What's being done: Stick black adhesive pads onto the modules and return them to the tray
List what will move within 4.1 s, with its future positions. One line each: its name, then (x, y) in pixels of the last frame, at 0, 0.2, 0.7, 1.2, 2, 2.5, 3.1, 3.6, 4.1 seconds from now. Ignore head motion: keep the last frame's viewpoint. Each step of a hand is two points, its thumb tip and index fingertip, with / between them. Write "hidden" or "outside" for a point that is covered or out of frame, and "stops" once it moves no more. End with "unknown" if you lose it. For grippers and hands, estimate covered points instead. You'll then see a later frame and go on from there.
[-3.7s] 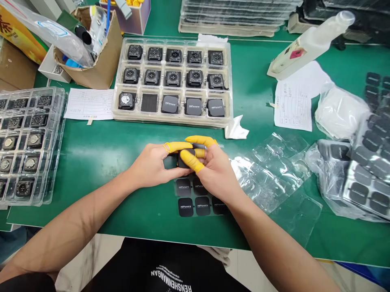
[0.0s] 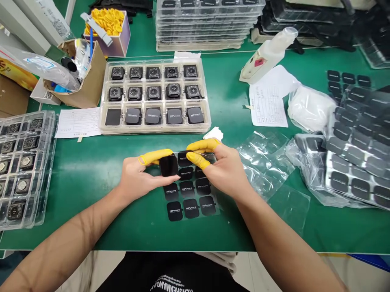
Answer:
black square watch module: (169, 165) (163, 158) (169, 166) (169, 164) (171, 167) (170, 167) (172, 167) (113, 119) (113, 119)
black square watch module: (115, 93) (115, 93) (115, 93) (115, 93) (115, 93) (115, 93) (115, 93) (115, 93) (104, 98)
black adhesive pad with white logo: (184, 158) (182, 158) (184, 157) (211, 161) (169, 167) (170, 167) (172, 167) (113, 118) (113, 118)
left hand: (178, 177)/(169, 157) (178, 174)/(167, 152) (177, 176)/(170, 156) (177, 175)/(171, 153) (177, 177)/(173, 155) (176, 176)/(173, 155) (179, 180)/(173, 156) (161, 164)/(175, 161) unknown
right hand: (185, 156)/(185, 152) (193, 155)/(195, 157) (185, 156)/(186, 149) (217, 154)/(221, 154) (169, 162)/(176, 159) (168, 164)/(177, 157) (169, 162)/(176, 150) (114, 110)/(114, 106) (103, 104)/(107, 97)

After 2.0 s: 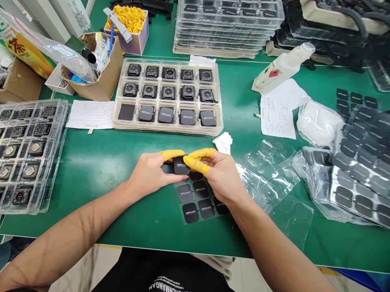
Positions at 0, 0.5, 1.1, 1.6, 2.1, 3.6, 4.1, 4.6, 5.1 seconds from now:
black square watch module: (181, 165) (180, 166) (182, 165) (126, 112) stops
black square watch module: (130, 90) (130, 90) (130, 90) (130, 90) (122, 90) (178, 160) (184, 170) (189, 179) (194, 192)
small white wiping cloth: (223, 143) (223, 143) (223, 143) (223, 143) hidden (203, 148) (228, 140) stops
clear sheet of black adhesive pads: (201, 191) (201, 191) (201, 191) (201, 191) (201, 191) (201, 191) (201, 191) (191, 195) (194, 190)
black adhesive pad with white logo: (181, 165) (180, 166) (182, 165) (126, 112) stops
left hand: (186, 177)/(184, 155) (185, 176)/(183, 154) (188, 179)/(184, 155) (171, 161)/(185, 160) unknown
right hand: (183, 160)/(187, 158) (181, 162)/(188, 157) (182, 160)/(187, 149) (128, 103)/(128, 99) (120, 96)/(124, 89) (192, 150)/(190, 150) (206, 157)/(196, 149) (197, 161)/(195, 159) (221, 158)/(207, 152)

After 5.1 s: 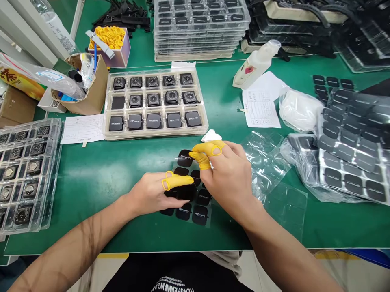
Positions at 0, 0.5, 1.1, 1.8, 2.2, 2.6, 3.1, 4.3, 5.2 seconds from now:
black square watch module: (186, 191) (187, 190) (184, 185) (178, 171) (178, 172) (178, 172) (178, 174) (117, 102) (117, 102)
black square watch module: (136, 101) (136, 101) (136, 101) (136, 101) (136, 101) (136, 101) (136, 101) (134, 106) (172, 165)
clear sheet of black adhesive pads: (188, 190) (193, 192) (178, 186) stops
black adhesive pad with white logo: (185, 158) (182, 162) (180, 166) (178, 171) (178, 172) (178, 172) (178, 174) (117, 102) (117, 102)
left hand: (187, 196)/(193, 184) (188, 197)/(191, 181) (186, 196)/(186, 174) (181, 181)/(179, 161) (180, 181)/(179, 161) (181, 180)/(179, 161) (184, 184)/(180, 164) (165, 171)/(177, 163) (179, 177)/(170, 155)
right hand: (208, 157)/(194, 152) (192, 158)/(187, 160) (199, 150)/(198, 154) (177, 170)/(184, 164) (176, 171)/(182, 165) (175, 171)/(182, 165) (174, 167)/(179, 155) (133, 111)/(141, 104) (170, 162)/(172, 159)

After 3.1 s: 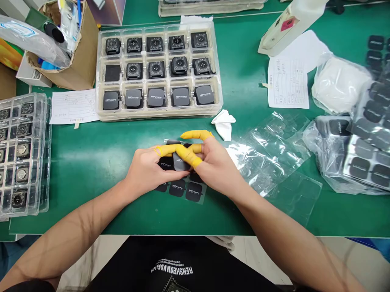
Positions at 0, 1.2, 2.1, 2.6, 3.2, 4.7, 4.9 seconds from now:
black square watch module: (182, 161) (109, 74) stops
black square watch module: (134, 71) (135, 79) (173, 152) (170, 148) (175, 150) (163, 141) (164, 143)
small white wiping cloth: (224, 124) (224, 124) (224, 124) (221, 127) (218, 130) hidden hidden
clear sheet of black adhesive pads: (183, 174) (183, 174) (183, 174) (183, 174) (183, 174) (183, 174) (178, 149)
black adhesive pad with white logo: (182, 161) (109, 74) stops
black adhesive pad with white logo: hidden (202, 153) (202, 153) (202, 153) (202, 153) (202, 153) (197, 133)
left hand: (187, 172)/(184, 150) (167, 157)/(180, 148) (182, 164)/(172, 139) (182, 159)/(173, 139) (183, 164)/(176, 140) (173, 151)/(162, 130) (173, 151)/(162, 131)
right hand: (177, 153)/(183, 139) (129, 86)/(138, 77) (173, 147)/(175, 144) (220, 128)/(215, 128) (208, 131)/(207, 130) (198, 123)/(199, 118) (201, 120)/(197, 119)

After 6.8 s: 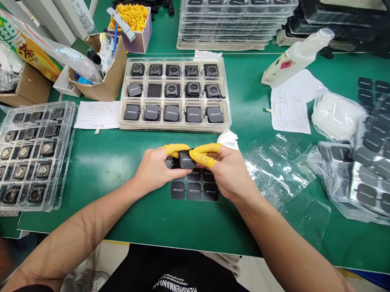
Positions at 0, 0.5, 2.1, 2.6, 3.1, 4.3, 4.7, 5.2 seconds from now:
black square watch module: (187, 160) (187, 159) (152, 90) stops
black square watch module: (172, 90) (172, 90) (171, 92) (173, 96) (181, 158) (186, 159) (185, 156) (182, 151)
small white wiping cloth: (228, 140) (228, 140) (228, 140) (228, 140) (228, 140) (195, 155) (237, 139) (237, 139)
black adhesive pad with white logo: (187, 160) (187, 159) (152, 90) stops
left hand: (189, 170)/(188, 148) (189, 170)/(188, 149) (177, 160)/(188, 148) (184, 163)/(186, 144) (186, 169)/(186, 148) (188, 169)/(188, 148) (191, 169)/(188, 149) (195, 165)/(185, 147)
right hand: (188, 154)/(194, 153) (185, 159)/(195, 146) (168, 99)/(175, 90) (165, 99)/(178, 98) (183, 152)/(182, 153) (192, 147)/(189, 150) (205, 151)/(205, 140) (208, 145)/(210, 152)

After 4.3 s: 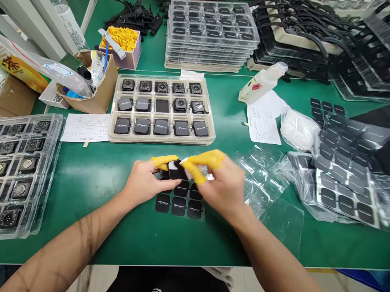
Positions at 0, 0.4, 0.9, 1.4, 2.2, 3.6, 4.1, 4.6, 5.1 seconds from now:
black square watch module: (177, 170) (175, 168) (172, 163) (181, 175) (181, 176) (184, 125) (161, 103) stops
black square watch module: (180, 105) (180, 105) (180, 105) (180, 105) (180, 105) (180, 105) (178, 107) (178, 173) (176, 168)
small white wiping cloth: (185, 166) (222, 150) stops
clear sheet of black adhesive pads: (180, 193) (180, 193) (188, 181) (187, 192) stops
black adhesive pad with white logo: hidden (189, 166) (189, 166) (183, 176) (181, 176) (184, 125) (161, 103) stops
left hand: (178, 181)/(178, 160) (181, 181)/(178, 162) (185, 178)/(175, 159) (177, 184)/(180, 163) (179, 186)/(181, 164) (179, 179)/(181, 165) (170, 176)/(180, 170) (185, 191)/(177, 153) (182, 180)/(179, 158)
right hand: (182, 160)/(179, 163) (193, 163)/(193, 152) (196, 159)/(198, 164) (182, 171)/(185, 168) (180, 172)/(185, 167) (176, 114)/(183, 118) (175, 111)/(181, 106) (175, 170)/(181, 159) (231, 174)/(236, 172)

